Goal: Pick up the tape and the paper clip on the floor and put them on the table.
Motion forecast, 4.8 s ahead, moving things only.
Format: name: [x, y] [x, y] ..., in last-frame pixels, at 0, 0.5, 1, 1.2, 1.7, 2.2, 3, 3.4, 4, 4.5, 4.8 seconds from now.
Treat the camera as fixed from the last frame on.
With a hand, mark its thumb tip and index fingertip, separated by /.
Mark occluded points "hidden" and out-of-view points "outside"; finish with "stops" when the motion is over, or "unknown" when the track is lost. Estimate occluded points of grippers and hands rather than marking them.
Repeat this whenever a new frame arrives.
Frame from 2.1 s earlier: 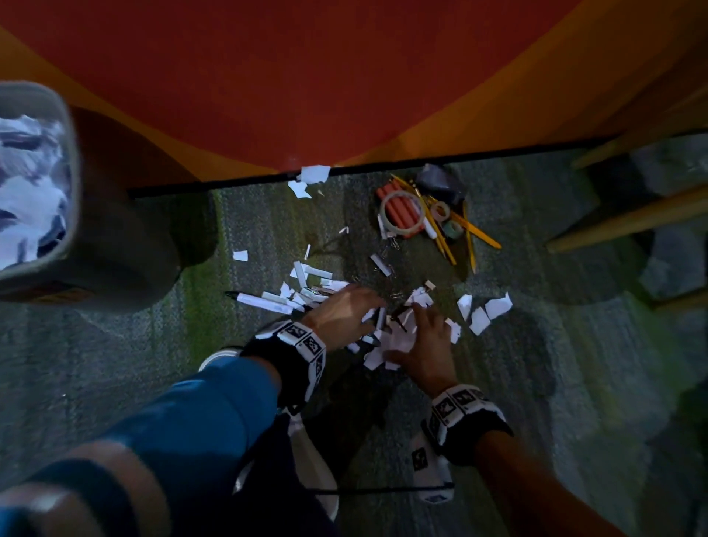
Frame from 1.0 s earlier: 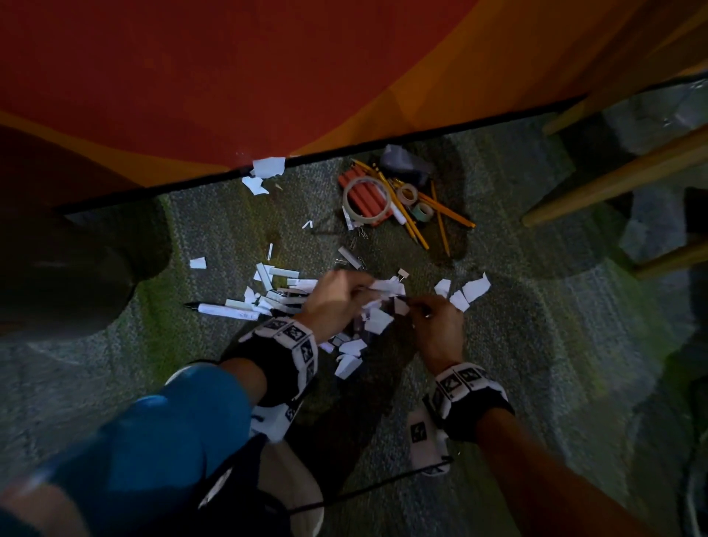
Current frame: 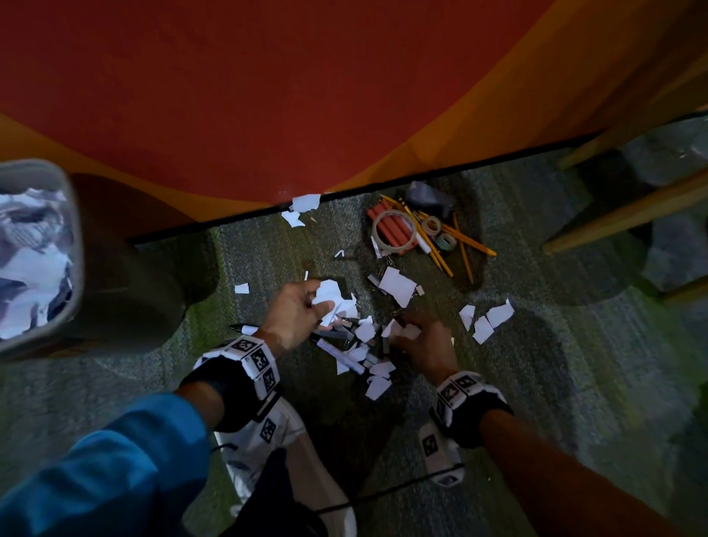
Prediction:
bunch of torn white paper scraps: [332, 300] [331, 291] [321, 275] [316, 262] outside outside outside hidden hidden hidden hidden
bunch of torn white paper pieces: [397, 286] [397, 283] [397, 286] [385, 264] [73, 177] outside [34, 272] hidden hidden hidden hidden
handful of small white paper scraps: hidden hidden hidden hidden hidden hidden hidden hidden [376, 400] [380, 379] [385, 376]
handful of small white paper scraps: hidden hidden hidden hidden hidden hidden hidden hidden [404, 357] [401, 341] [399, 340]
left hand: [332, 305]/[334, 296] [333, 298]/[329, 284] [319, 283]/[313, 266] [313, 274]/[297, 272] outside outside outside outside [350, 321]/[352, 326] [377, 393]/[379, 358] [385, 384]/[388, 368]
right hand: [392, 339]/[398, 321] [399, 300]/[403, 294] [394, 294]/[399, 291] [379, 266]/[400, 279] [39, 196]/[74, 192] outside [28, 298]/[31, 262] outside [418, 329]/[416, 323] [407, 348]/[413, 343] [393, 338]/[402, 348]

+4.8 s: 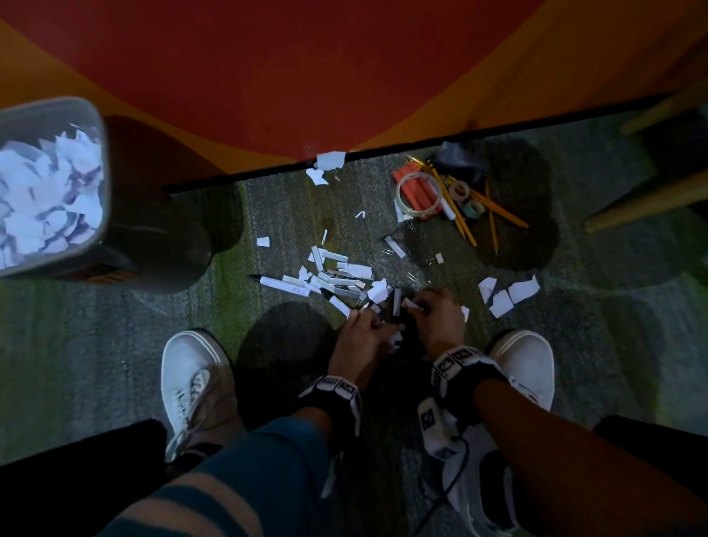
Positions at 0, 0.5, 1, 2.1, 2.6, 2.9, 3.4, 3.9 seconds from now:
handful of small white paper scraps: [392, 338] [371, 312] [357, 316] [350, 323] [351, 302] [350, 302] [336, 292] [322, 281]
handful of small white paper scraps: [410, 304] [411, 284] [376, 288] [371, 323] [385, 296] [388, 291] [380, 270] [356, 265]
left hand: [392, 345]/[396, 331] [373, 312]/[372, 316] [362, 318]/[356, 308] [357, 332]/[358, 314] [352, 310]/[352, 313] [356, 307]/[353, 309] [361, 304]/[367, 295] [331, 282]/[327, 285]
right hand: [405, 303]/[413, 313] [405, 290]/[408, 292] [371, 296]/[381, 298] [374, 325]/[363, 316] [387, 297]/[388, 296] [389, 289]/[391, 292] [375, 277]/[379, 270] [368, 270]/[368, 266]

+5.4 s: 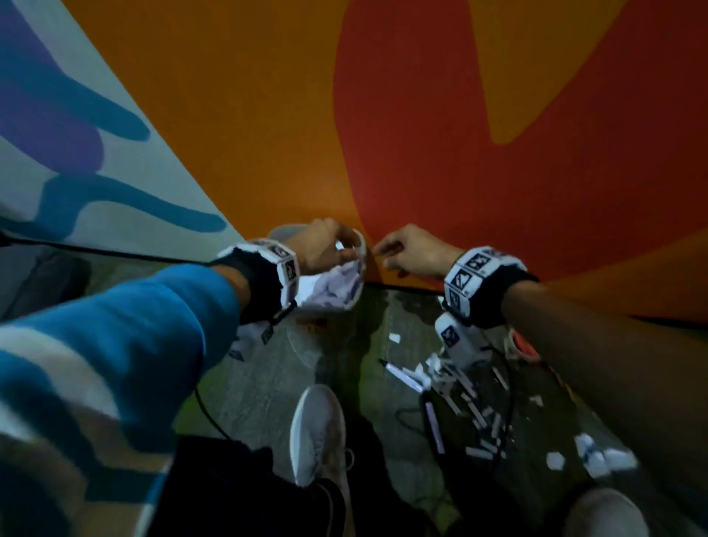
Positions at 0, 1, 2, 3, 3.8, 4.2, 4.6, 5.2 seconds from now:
small square white paper scrap: [395, 338] [395, 338] [395, 338] [392, 334] [402, 333] [415, 320] [315, 241] hidden
left hand: [358, 249]/[358, 247] [414, 371]/[425, 367] [410, 362]/[414, 361] [395, 338]/[390, 323] [397, 340]/[402, 337] [414, 326]/[413, 325] [318, 251]/[319, 243] [412, 258]/[416, 256]
right hand: [387, 262]/[376, 254] [450, 375]/[444, 374] [437, 360]/[433, 359] [426, 371]/[430, 379] [429, 364]/[426, 368] [429, 318]/[425, 323] [352, 246]/[345, 246] [473, 268]/[467, 268]

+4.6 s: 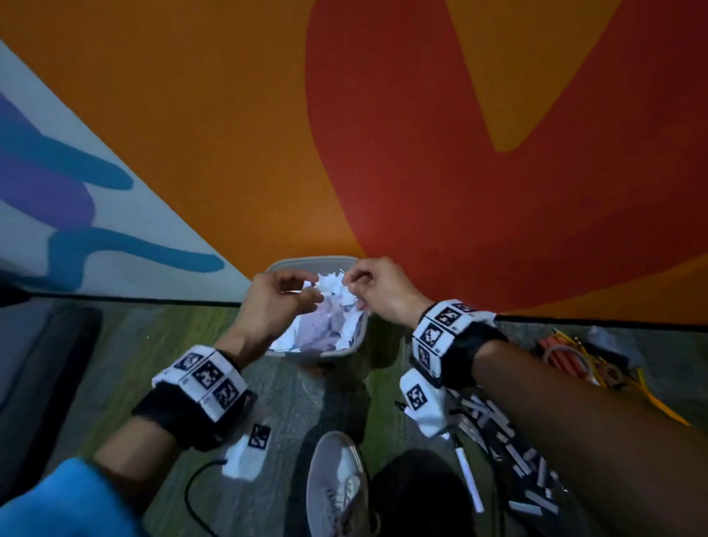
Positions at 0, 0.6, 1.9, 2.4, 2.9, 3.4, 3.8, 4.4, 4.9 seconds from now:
silver strip of staples: [477, 383] [477, 383] [477, 383] [477, 383] [479, 384] [478, 383] [451, 356] [445, 349] [445, 349]
left hand: [315, 296]/[316, 286] [419, 299]/[424, 295] [479, 434]/[475, 423] [442, 407]/[457, 408] [466, 368]/[470, 365] [465, 385]/[468, 384] [444, 369]/[452, 368] [466, 372]/[471, 376] [442, 351]/[463, 358]
right hand: [354, 285]/[347, 286] [493, 306]/[486, 305] [513, 441]/[502, 441] [518, 437]/[515, 443] [502, 399]/[497, 401] [500, 403]/[495, 403] [515, 401]/[505, 399] [512, 372]/[506, 376] [516, 370]/[510, 368]

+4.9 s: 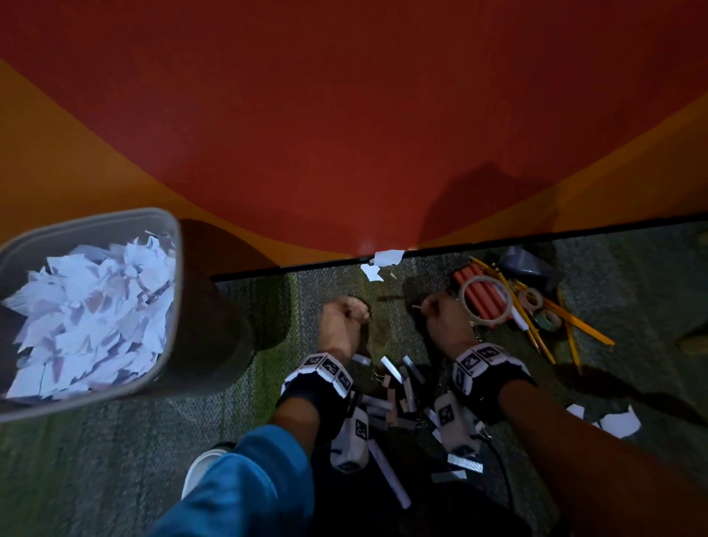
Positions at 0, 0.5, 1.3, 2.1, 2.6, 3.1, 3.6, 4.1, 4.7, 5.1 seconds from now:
tiny bent white paper sliver: [416, 307] [404, 300] [404, 302] [370, 298] [104, 247] hidden hidden hidden hidden hidden
left hand: [343, 310]/[367, 316] [359, 285]/[362, 282] [362, 308]/[368, 300] [327, 298]/[344, 306] [38, 260]/[57, 251] outside [237, 330]/[254, 341] [358, 296]/[357, 300] [368, 288]/[365, 270] [355, 280]/[368, 279]
right hand: [430, 315]/[424, 314] [414, 300]/[408, 304] [413, 304]/[406, 307] [387, 303]/[376, 305] [127, 242]/[89, 247] [68, 280]/[56, 283] [414, 319]/[416, 330] [417, 279]/[442, 290] [372, 253]/[395, 271] [387, 264]/[390, 272]

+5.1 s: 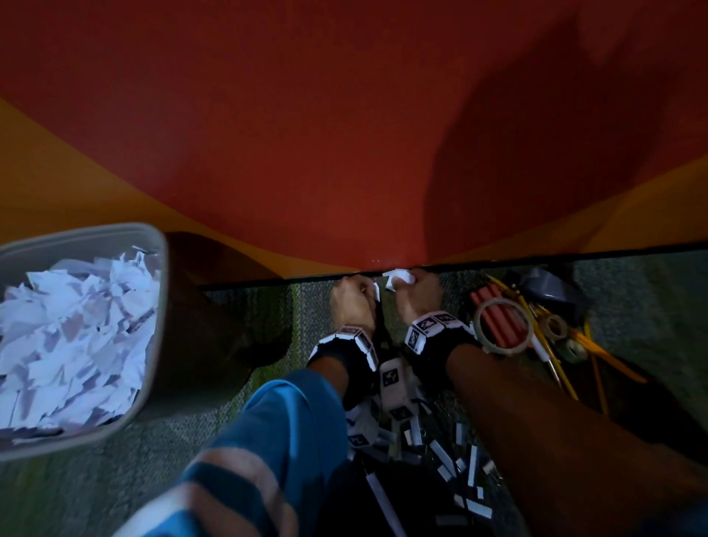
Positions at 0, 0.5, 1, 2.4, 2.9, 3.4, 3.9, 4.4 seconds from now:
large torn white paper scrap: [398, 277] [410, 283] [410, 276] [31, 326] hidden hidden hidden hidden
jagged white paper scrap: [376, 290] [366, 289] [370, 288] outside hidden hidden hidden hidden
left hand: [362, 295]/[376, 295] [359, 290]/[369, 285] [378, 290]/[375, 291] outside [379, 452]/[379, 405] [462, 488]/[466, 491] outside/[571, 480] [569, 477]/[583, 488]
right hand: [397, 280]/[400, 288] [411, 294]/[405, 288] [393, 272]/[415, 278] [9, 381]/[36, 277] [528, 460]/[514, 422] outside [622, 498]/[670, 478] [632, 499]/[624, 503]

